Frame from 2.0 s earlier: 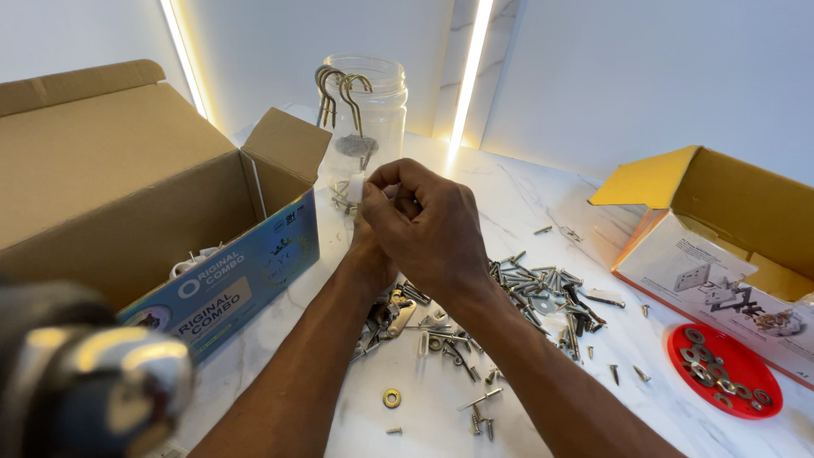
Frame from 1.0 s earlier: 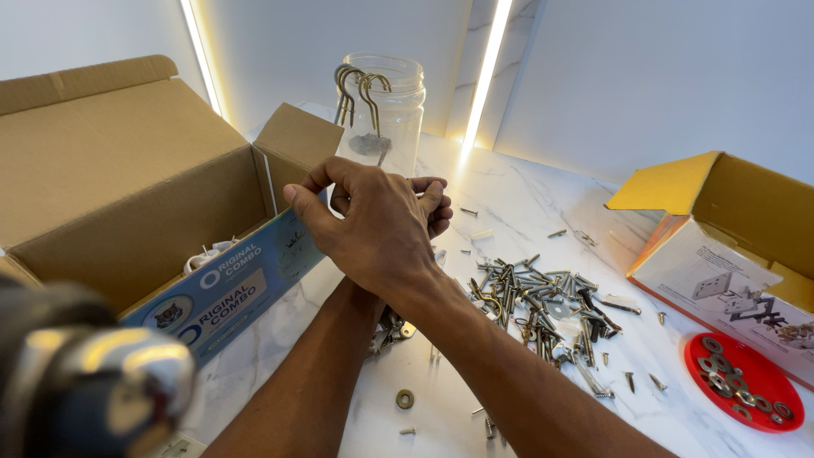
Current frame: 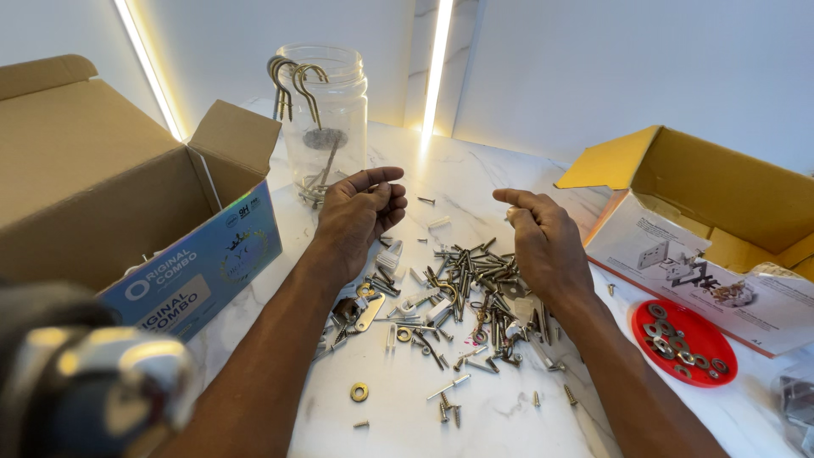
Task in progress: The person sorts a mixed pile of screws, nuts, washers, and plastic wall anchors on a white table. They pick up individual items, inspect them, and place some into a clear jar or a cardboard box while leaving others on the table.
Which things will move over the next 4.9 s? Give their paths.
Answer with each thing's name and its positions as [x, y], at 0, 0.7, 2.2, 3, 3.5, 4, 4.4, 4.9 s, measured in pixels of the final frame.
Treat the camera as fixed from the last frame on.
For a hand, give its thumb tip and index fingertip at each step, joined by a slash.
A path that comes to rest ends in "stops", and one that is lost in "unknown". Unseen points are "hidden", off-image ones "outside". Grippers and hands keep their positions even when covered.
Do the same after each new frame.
small white plastic anchor: hidden hidden [444, 188] [447, 199] [453, 205] [451, 206] [448, 213] [448, 220]
thin steel nail: hidden hidden [493, 201] [489, 193] [472, 198] [470, 203] [462, 211] [459, 219]
left hand: [387, 185]/[401, 177] [430, 233]/[420, 215] [446, 201]/[444, 187] [443, 202]/[451, 192] [448, 210]/[453, 197] [446, 208]/[452, 199] [446, 217]/[447, 204] [445, 222]/[446, 209]
right hand: [513, 203]/[494, 186] [498, 227]/[471, 209] [488, 202]/[477, 196] [499, 193]/[494, 179] [487, 202]/[482, 194] [479, 207]/[475, 197] [474, 211]/[470, 206] [471, 205]/[468, 226]

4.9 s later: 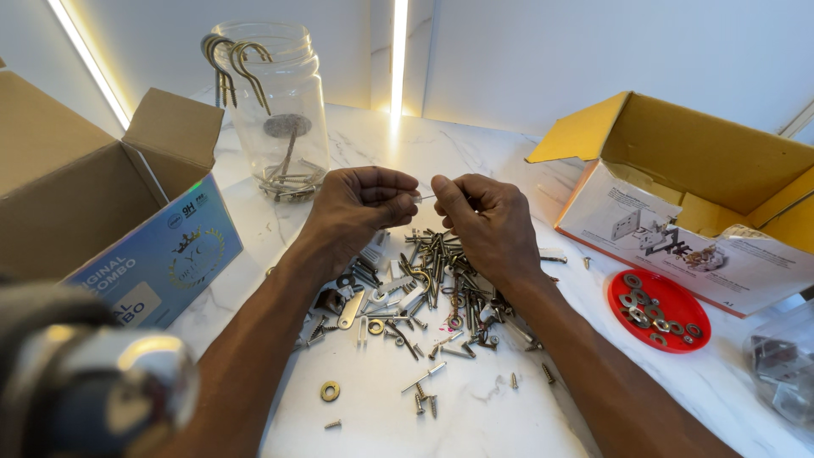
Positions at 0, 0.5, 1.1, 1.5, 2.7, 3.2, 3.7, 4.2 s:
small white plastic anchor: [416, 198] [410, 194] [403, 173] [411, 178] [351, 147] [367, 151] [393, 164] [407, 170]
left hand: [412, 201]/[414, 187] [405, 192]/[408, 183] [398, 180]/[396, 164] [405, 191]/[401, 171] [337, 140]/[355, 159] [356, 143]/[367, 152] [381, 154]/[402, 147] [390, 156]/[403, 173]
right hand: [438, 181]/[438, 204] [431, 194]/[432, 204] [430, 203]/[422, 191] [427, 206]/[426, 194] [414, 277]/[415, 263] [417, 267]/[422, 261] [445, 183]/[444, 174] [434, 189]/[438, 180]

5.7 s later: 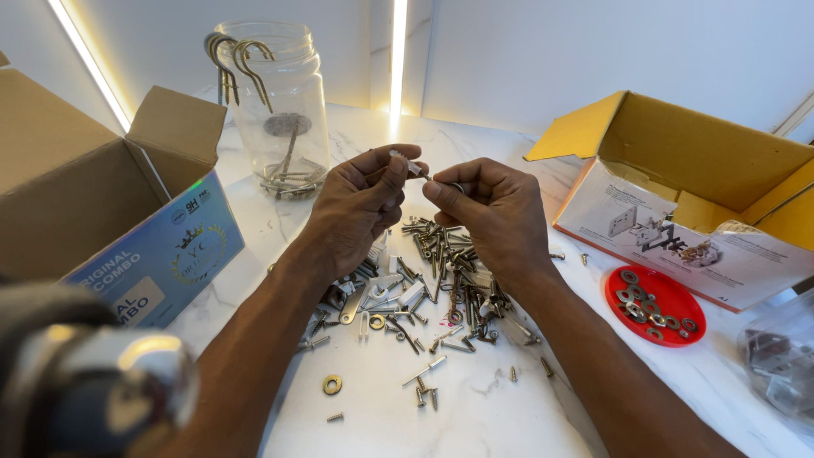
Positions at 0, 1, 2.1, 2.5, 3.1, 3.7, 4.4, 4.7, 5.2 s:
left hand: [398, 157]/[417, 158] [402, 167]/[407, 157] [402, 158]/[402, 154] [403, 160]/[415, 167] [408, 163]/[416, 163] [396, 154]/[411, 171] [404, 163]/[401, 154] [373, 143]/[383, 144] [402, 233]/[400, 221]
right hand: [432, 185]/[434, 182] [436, 185]/[437, 192] [433, 185]/[435, 173] [437, 185]/[437, 189] [438, 186]/[440, 190] [430, 188]/[428, 171] [439, 181]/[442, 177] [446, 177]/[450, 175] [436, 209]/[445, 216]

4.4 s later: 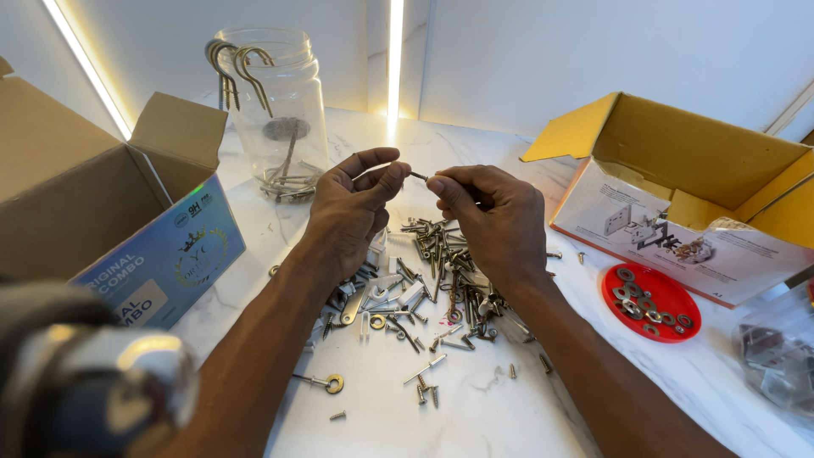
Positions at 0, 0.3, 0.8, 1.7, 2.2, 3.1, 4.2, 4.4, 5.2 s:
brass screw hook: [425, 178] [433, 175] hidden hidden hidden hidden hidden hidden [419, 203]
left hand: [402, 166]/[398, 157] [371, 146]/[381, 147] [400, 234]/[398, 223] [401, 214]/[397, 203] [364, 185]/[362, 212] [367, 170]/[370, 187] [377, 195]/[381, 194] [387, 199]/[388, 191] [413, 209]/[411, 207]
right hand: [436, 183]/[439, 179] [443, 179]/[447, 177] [433, 211]/[443, 218] [417, 210]/[418, 205] [332, 174]/[330, 160] [107, 236]/[101, 207] [420, 231]/[428, 226] [430, 229]/[429, 222] [424, 203]/[415, 187]

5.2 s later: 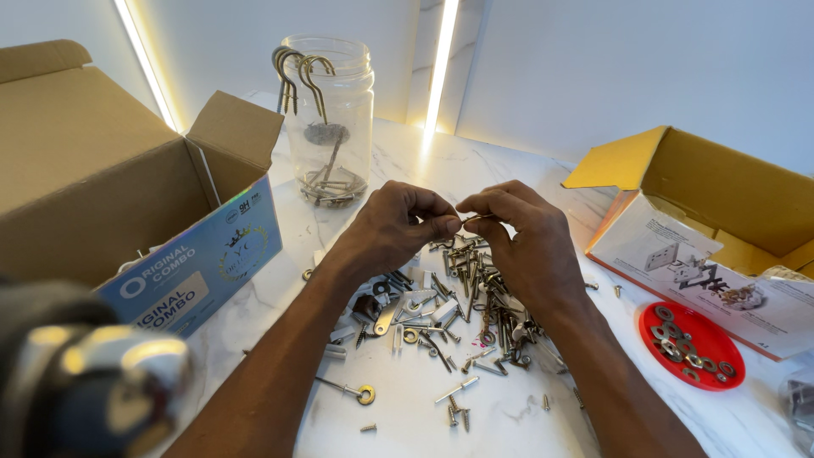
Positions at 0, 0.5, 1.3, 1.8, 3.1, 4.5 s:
brass screw hook: [464, 221] [373, 90] [328, 60] [325, 73] [341, 86] [341, 86]
pile of mixed screws and plastic clips: [445, 303] [445, 303] [445, 303] [445, 303] [453, 312] [466, 299]
left hand: [458, 226]/[455, 225] [372, 127]/[382, 131] [332, 94]/[348, 103] [333, 108]/[344, 118] [307, 146]/[310, 170] [363, 153]/[353, 179]
right hand: [471, 222]/[464, 206] [471, 202]/[475, 189] [465, 208]/[466, 202] [465, 209]/[465, 203] [384, 311]/[384, 269] [316, 364]/[290, 327]

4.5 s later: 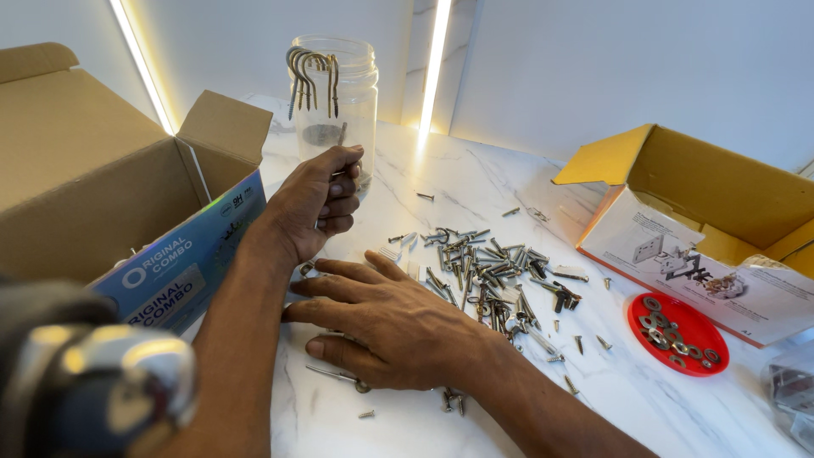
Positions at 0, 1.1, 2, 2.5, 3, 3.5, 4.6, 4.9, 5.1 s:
left hand: [357, 148]/[348, 174] [316, 109]/[367, 133] [396, 159]/[400, 176] [399, 166]/[409, 179] [378, 146]/[408, 157] [449, 135]/[452, 143] [419, 216]/[404, 202] [427, 170]/[430, 175] [444, 175]/[442, 173]
right hand: [311, 352]/[285, 317] [291, 379]/[266, 313] [412, 270]/[399, 241] [530, 225]/[518, 210] [514, 239]/[506, 234] [510, 240]/[503, 233] [508, 239]/[497, 230] [466, 285]/[452, 265] [459, 291]/[442, 273]

